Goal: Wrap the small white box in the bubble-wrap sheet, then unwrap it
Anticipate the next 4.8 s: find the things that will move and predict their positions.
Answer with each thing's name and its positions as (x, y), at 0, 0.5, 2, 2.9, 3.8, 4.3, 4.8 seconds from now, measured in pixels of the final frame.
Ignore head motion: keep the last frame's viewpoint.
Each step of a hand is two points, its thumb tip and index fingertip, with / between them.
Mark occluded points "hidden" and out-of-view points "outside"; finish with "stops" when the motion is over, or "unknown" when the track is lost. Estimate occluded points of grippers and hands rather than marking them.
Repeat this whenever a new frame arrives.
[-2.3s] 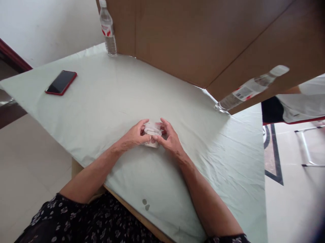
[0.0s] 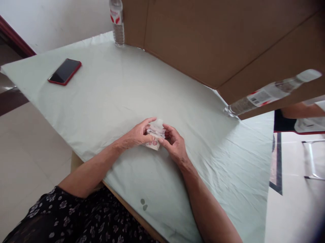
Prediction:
small white box with red logo: (155, 142) (155, 141) (154, 142) (152, 140) (154, 139) (156, 137) (156, 135)
left hand: (157, 139)/(157, 119) (156, 138)/(156, 119) (155, 134)/(157, 128) (150, 134)/(154, 133) (149, 133)/(153, 134) (150, 130)/(153, 126) (149, 139)/(156, 120)
right hand: (158, 138)/(161, 125) (159, 137)/(160, 126) (158, 133)/(155, 135) (156, 136)/(152, 135) (153, 148)/(159, 124) (154, 143)/(160, 124) (152, 144)/(160, 123)

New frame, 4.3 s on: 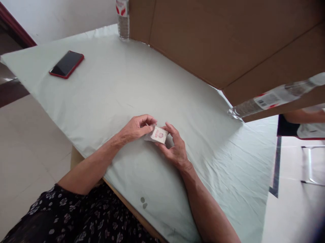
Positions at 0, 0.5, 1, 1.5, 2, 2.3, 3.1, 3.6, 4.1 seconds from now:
left hand: (153, 129)/(156, 124) (152, 138)/(159, 118) (150, 139)/(160, 119) (150, 139)/(161, 119) (150, 139)/(161, 119) (152, 139)/(161, 119) (153, 140)/(162, 119) (153, 139)/(162, 120) (155, 139)/(162, 120)
right hand: (156, 142)/(164, 122) (154, 143)/(163, 122) (155, 140)/(163, 123) (155, 140)/(163, 123) (154, 140)/(162, 124) (154, 140)/(162, 124) (159, 136)/(158, 132) (161, 132)/(157, 133) (162, 132)/(158, 133)

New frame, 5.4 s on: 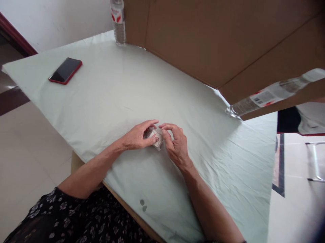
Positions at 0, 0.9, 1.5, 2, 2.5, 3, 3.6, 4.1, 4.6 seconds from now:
small white box with red logo: (156, 139) (156, 141) (161, 139) (162, 145) (160, 139) stops
bubble-wrap sheet: (156, 138) (157, 137) (163, 135) (165, 134) (164, 136) (163, 135) (165, 128) stops
left hand: (157, 140)/(159, 122) (157, 142)/(159, 123) (157, 145)/(164, 122) (161, 144)/(163, 122) (156, 140)/(158, 129) (156, 139)/(162, 126) (151, 128)/(155, 118) (158, 130)/(153, 124) (159, 131)/(153, 125)
right hand: (164, 130)/(161, 130) (167, 129)/(164, 129) (176, 121)/(173, 122) (179, 106)/(176, 109) (179, 102)/(177, 105) (169, 124)/(173, 126) (180, 123)/(178, 127) (172, 127)/(170, 129) (172, 125)/(169, 126)

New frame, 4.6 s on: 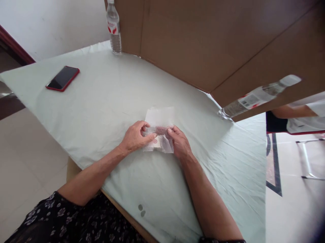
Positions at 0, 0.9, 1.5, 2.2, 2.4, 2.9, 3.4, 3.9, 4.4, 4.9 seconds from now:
small white box with red logo: (155, 142) (155, 142) (155, 142) (155, 142) (155, 142) (155, 142) (153, 137) (190, 137) stops
bubble-wrap sheet: (159, 130) (158, 130) (157, 128) (155, 125) (155, 126) (152, 137) stops
left hand: (155, 135)/(149, 129) (140, 121)/(137, 125) (138, 126)/(136, 115) (135, 120)/(136, 115) (140, 130)/(143, 120) (138, 137)/(141, 134) (146, 150)/(149, 124) (147, 150)/(149, 124) (146, 152)/(147, 124) (141, 148)/(143, 124)
right hand: (166, 129)/(164, 129) (171, 127)/(172, 131) (173, 127)/(175, 130) (177, 127)/(179, 124) (175, 128)/(177, 124) (158, 159)/(156, 160) (156, 142)/(155, 129) (188, 140)/(195, 129) (154, 161)/(156, 133) (156, 164)/(157, 135)

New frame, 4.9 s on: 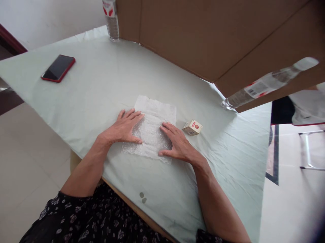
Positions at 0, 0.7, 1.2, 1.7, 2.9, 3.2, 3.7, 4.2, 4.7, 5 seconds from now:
small white box with red logo: (193, 128) (193, 128) (170, 127) (153, 128) stops
bubble-wrap sheet: (152, 128) (152, 128) (152, 128) (152, 128) (152, 128) (152, 128) (152, 128) (152, 127) (154, 119) (154, 117)
left hand: (142, 140)/(144, 115) (148, 144)/(153, 120) (144, 138)/(150, 115) (138, 134)/(148, 114) (138, 132)/(150, 115) (137, 133)/(148, 116) (134, 136)/(146, 117) (134, 146)/(142, 143) (144, 129)/(143, 131) (143, 130)/(144, 130)
right hand: (157, 155)/(158, 127) (188, 131)/(194, 117) (170, 132)/(173, 119) (153, 135)/(153, 120) (153, 134)/(154, 121) (151, 135)/(152, 121) (151, 135)/(152, 121) (151, 134)/(152, 121) (163, 139)/(161, 121) (161, 134)/(161, 135)

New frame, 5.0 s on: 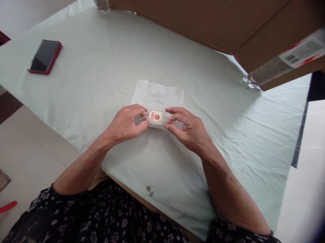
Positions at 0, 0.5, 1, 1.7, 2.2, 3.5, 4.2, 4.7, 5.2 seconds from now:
small white box with red logo: (155, 117) (156, 118) (156, 120) (152, 122) (149, 122) hidden hidden hidden (160, 121)
bubble-wrap sheet: (157, 105) (157, 105) (156, 108) (156, 106) (154, 107) (157, 105) (160, 106) (161, 106) (164, 111)
left hand: (145, 121)/(145, 121) (154, 116)/(150, 119) (152, 117)/(148, 121) (151, 116)/(149, 118) (131, 115)/(129, 110) (147, 113)/(140, 114) (151, 111)/(147, 115) (150, 122)/(157, 120) (153, 122)/(157, 122)
right hand: (166, 125)/(166, 125) (165, 119)/(167, 122) (164, 119)/(166, 122) (157, 127)/(151, 123) (155, 126)/(148, 119) (154, 127)/(148, 120) (157, 129)/(149, 123) (166, 129)/(154, 128) (184, 121)/(182, 116)

